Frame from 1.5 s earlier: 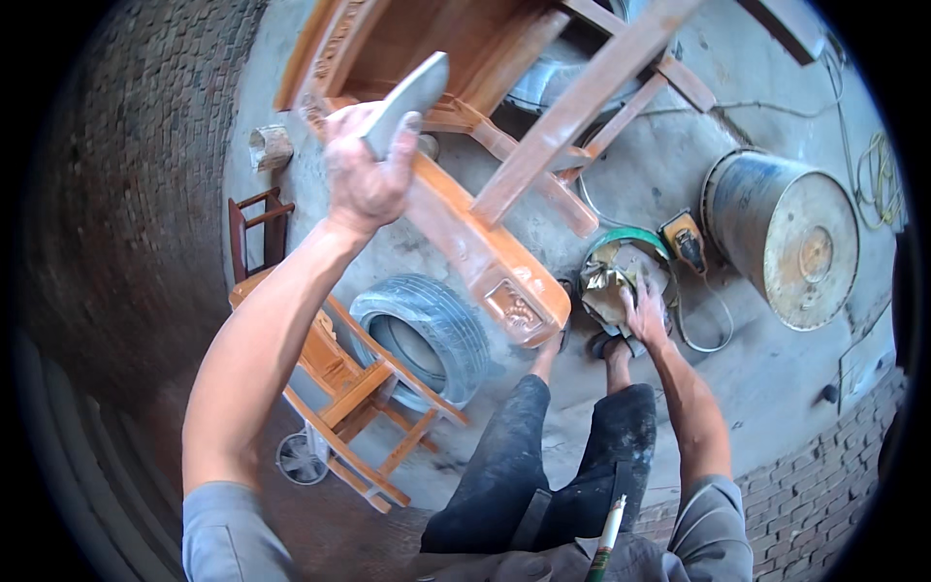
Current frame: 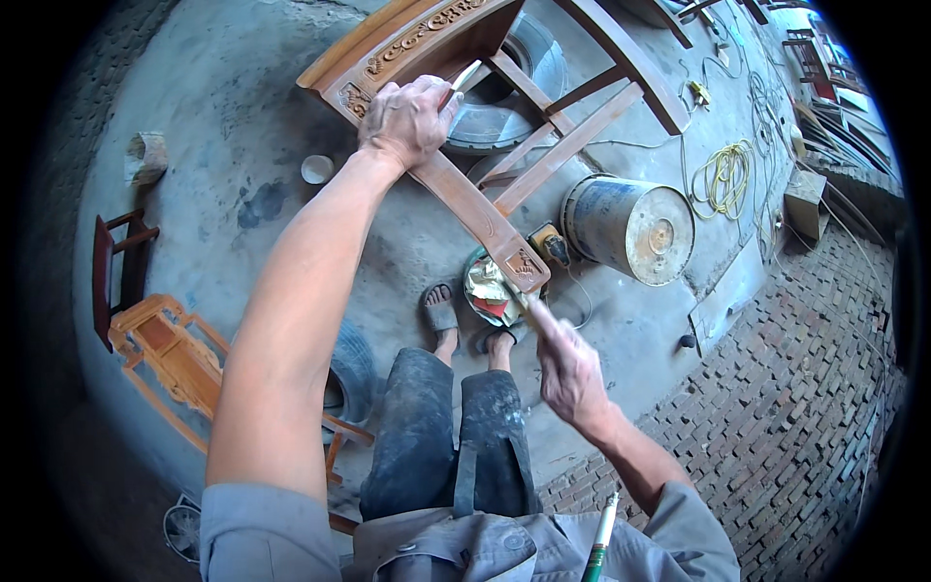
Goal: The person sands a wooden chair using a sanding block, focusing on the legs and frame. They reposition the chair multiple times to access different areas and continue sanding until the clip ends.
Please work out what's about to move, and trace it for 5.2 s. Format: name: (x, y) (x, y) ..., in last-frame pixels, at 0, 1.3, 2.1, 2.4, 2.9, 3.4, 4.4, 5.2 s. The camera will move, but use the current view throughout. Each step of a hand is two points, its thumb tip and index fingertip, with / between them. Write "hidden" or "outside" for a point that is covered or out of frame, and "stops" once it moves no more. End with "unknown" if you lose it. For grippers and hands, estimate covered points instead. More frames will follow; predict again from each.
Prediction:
yellow-handled scraper: (524, 303) (516, 260) (516, 257) (515, 253) (519, 254) (502, 228) (518, 262) (511, 242)
right hand: (544, 348)/(534, 301) (534, 304)/(512, 256) (533, 301)/(513, 254) (533, 295)/(513, 250) (531, 298)/(516, 251) (521, 271)/(500, 221) (539, 313)/(514, 258) (536, 291)/(513, 242)

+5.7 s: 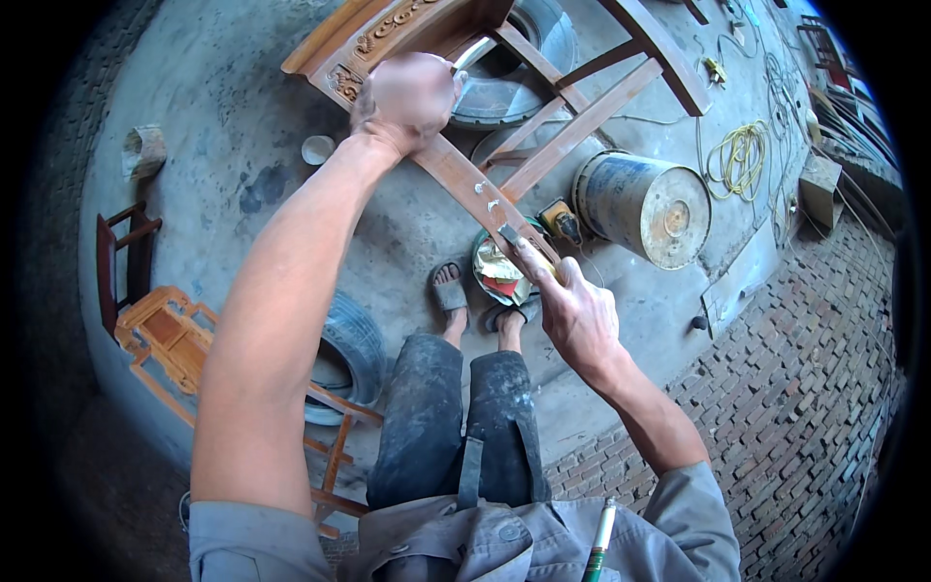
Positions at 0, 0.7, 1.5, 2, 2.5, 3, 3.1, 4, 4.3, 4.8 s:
carved wooden chair, partly sanded: (471, 51) (472, 51) (482, 36) (470, 47) (482, 51) (471, 64) (458, 59) (439, 71) (435, 75) (428, 71)
flat grey sanding block: (470, 55) (470, 57) (465, 60) (462, 61) (443, 62) (401, 50) (386, 50) (373, 52) stops
yellow-handled scraper: (528, 250) (514, 223) (499, 211) (523, 249) (561, 299) (529, 287) (524, 285) (499, 277) stops
left hand: (458, 79)/(445, 68) (458, 80)/(445, 70) (457, 82)/(448, 73) (454, 82)/(444, 72) (444, 79)/(421, 76) (408, 66)/(371, 66) (394, 68)/(363, 65) (379, 67)/(363, 56) stops
right hand: (549, 295)/(524, 243) (543, 278)/(516, 224) (527, 264)/(510, 206) (544, 291)/(521, 235) (562, 300)/(568, 276) (532, 298)/(527, 302) (526, 295)/(524, 297) (527, 295)/(533, 289) (544, 300)/(543, 293) (534, 288)/(540, 276)

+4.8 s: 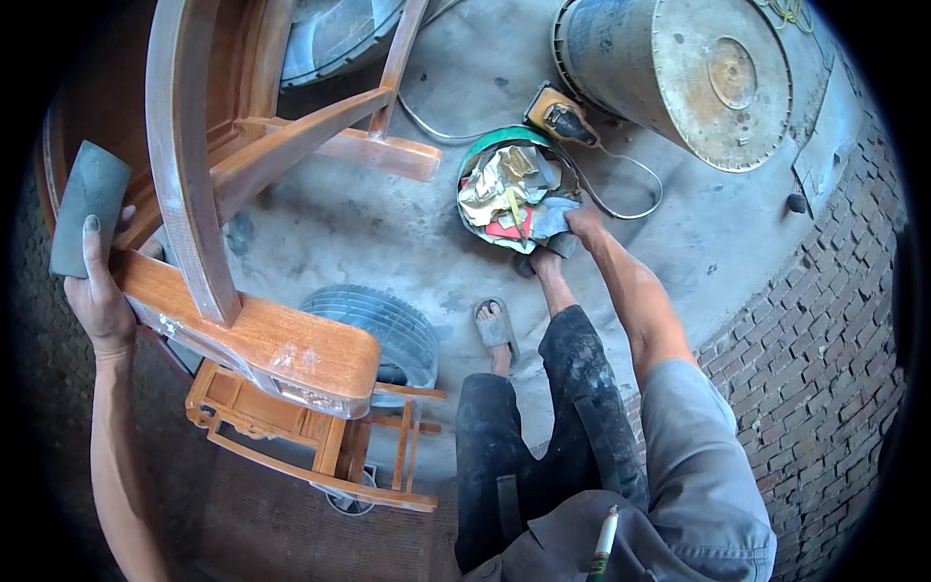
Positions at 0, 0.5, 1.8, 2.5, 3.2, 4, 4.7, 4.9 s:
carved wooden chair, partly sanded: (175, 116) (184, 128) (141, 31) (119, 44) (135, 40) (41, 170) (85, 150) hidden
flat grey sanding block: (89, 208) (102, 194) (158, 170) (181, 149) (191, 215) (121, 196) hidden hidden
pale blue-grey sandpaper sheet: (551, 218) (485, 247) (650, 468) hidden hidden hidden hidden hidden
left hand: (91, 232)/(99, 202) (110, 223)/(120, 199) (165, 197)/(152, 163) (187, 184)/(170, 152) (201, 258)/(169, 197) (147, 238)/(100, 206) (445, 270)/(453, 260) (409, 347)/(398, 337)
right hand: (563, 213)/(571, 191) (506, 235)/(499, 224) (774, 452)/(771, 412) unknown

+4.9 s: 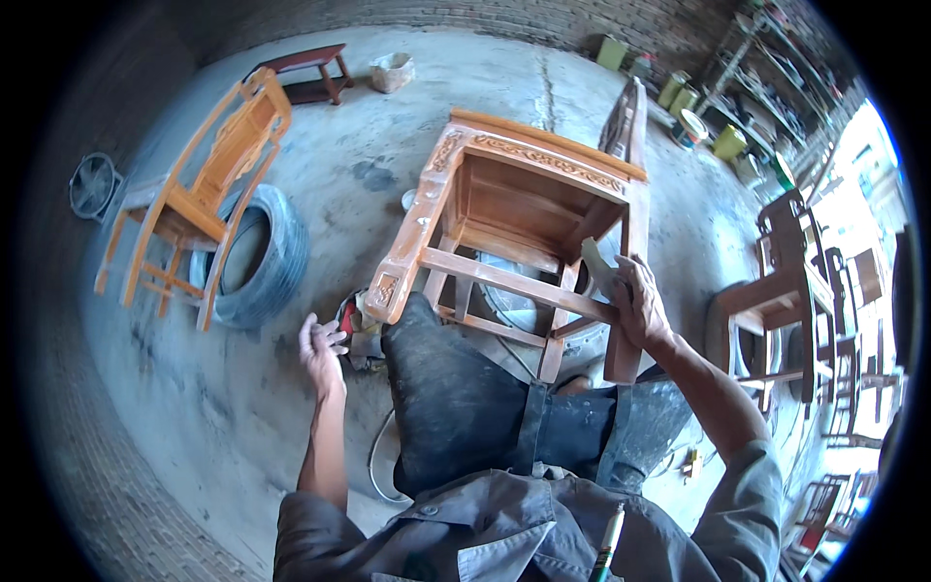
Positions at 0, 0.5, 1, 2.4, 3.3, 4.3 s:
carved wooden chair, partly sanded: (531, 204) (530, 211) (571, 212) (564, 203) (551, 194) (538, 195)
pale blue-grey sandpaper sheet: (599, 269) (591, 267) (598, 319) (658, 240) (631, 187) (618, 165)
cigarette: hidden hidden (536, 331) (454, 143) (402, 140) (396, 143)
left hand: (317, 325)/(312, 315) outside (586, 339)/(561, 315) (487, 164)/(482, 134) (456, 167)/(416, 122) (456, 170)/(413, 124)
right hand: (620, 287)/(617, 262) (608, 282)/(606, 271) (605, 364)/(610, 354) (656, 249)/(653, 235) (633, 197)/(626, 183) (633, 173)/(627, 185)

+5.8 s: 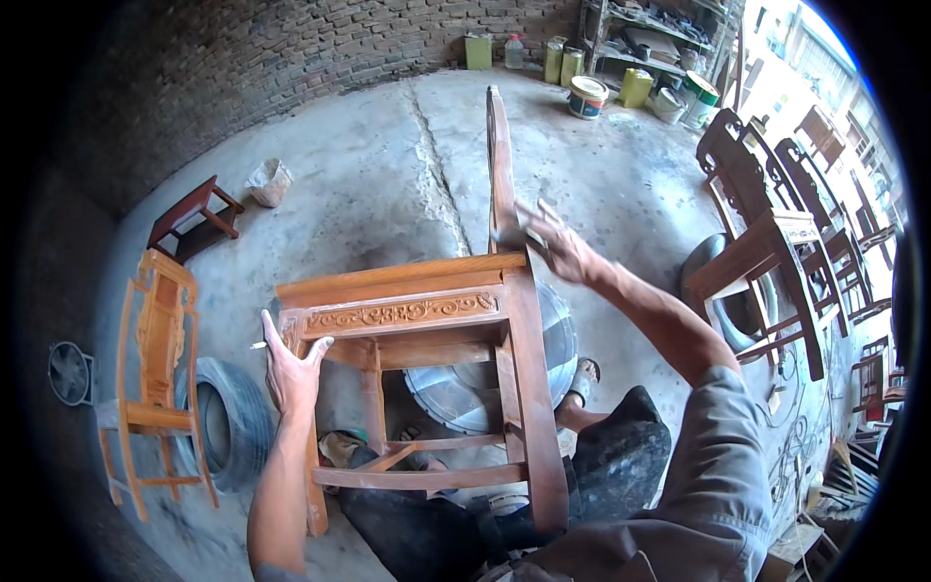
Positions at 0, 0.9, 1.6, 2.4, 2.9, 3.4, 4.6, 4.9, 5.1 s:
carved wooden chair, partly sanded: (422, 342) (423, 331) (420, 334) (409, 338) (410, 334) (413, 334) (402, 339) (424, 336) (408, 341)
pale blue-grey sandpaper sheet: (511, 233) (508, 154) (508, 195) (500, 129) (518, 243) (510, 250) (507, 247) (314, 270) (306, 280)
cigarette: (259, 345) (261, 342) (256, 348) (253, 352) (250, 351) (259, 379) (260, 383) (268, 373) (259, 384)
left hand: (328, 340)/(263, 309) (329, 340)/(265, 310) (324, 345)/(260, 315) (323, 344)/(257, 314) (310, 345)/(251, 326) (311, 358)/(262, 352) (295, 361)/(256, 354) (302, 358)/(262, 351) (290, 366)/(251, 362)
right hand: (533, 235)/(514, 222) (525, 172)/(499, 149) (529, 212)/(497, 196) (515, 138)/(505, 128) (527, 269)/(507, 238) (500, 279)/(486, 244) (483, 280)/(472, 248) (331, 297)/(318, 263) (306, 317)/(293, 280)

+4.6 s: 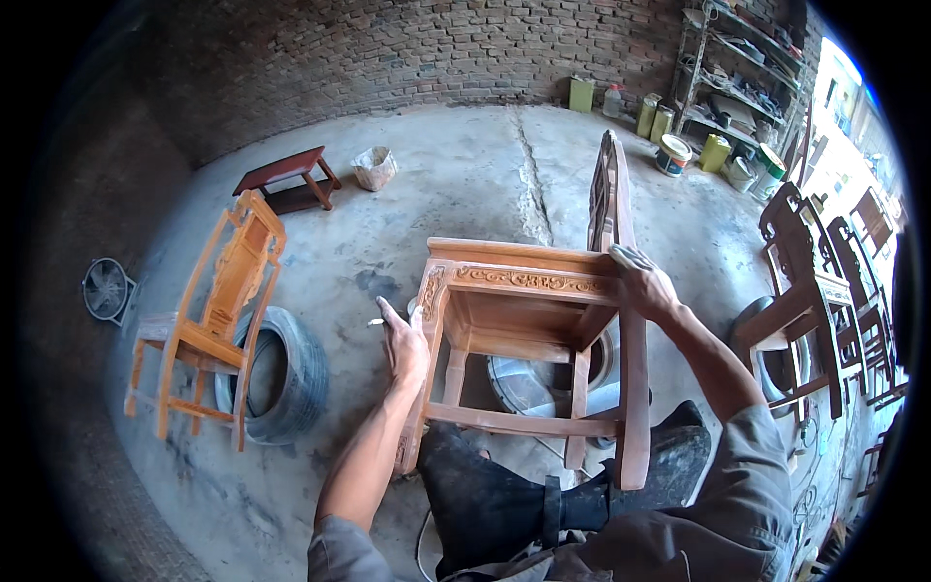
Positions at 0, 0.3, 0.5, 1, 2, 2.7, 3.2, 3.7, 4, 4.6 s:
pale blue-grey sandpaper sheet: (623, 256) (455, 239) (448, 244) (634, 259) (651, 271) (627, 263) (519, 250) (438, 243) (644, 268) (675, 268)
right hand: (599, 279)/(596, 252) (465, 265)/(459, 234) (440, 275)/(434, 241) (627, 288)/(617, 255) (652, 288)/(632, 267) (634, 287)/(608, 263) (530, 277)/(508, 250) (454, 267)/(434, 242) (639, 293)/(618, 268) (674, 283)/(667, 261)

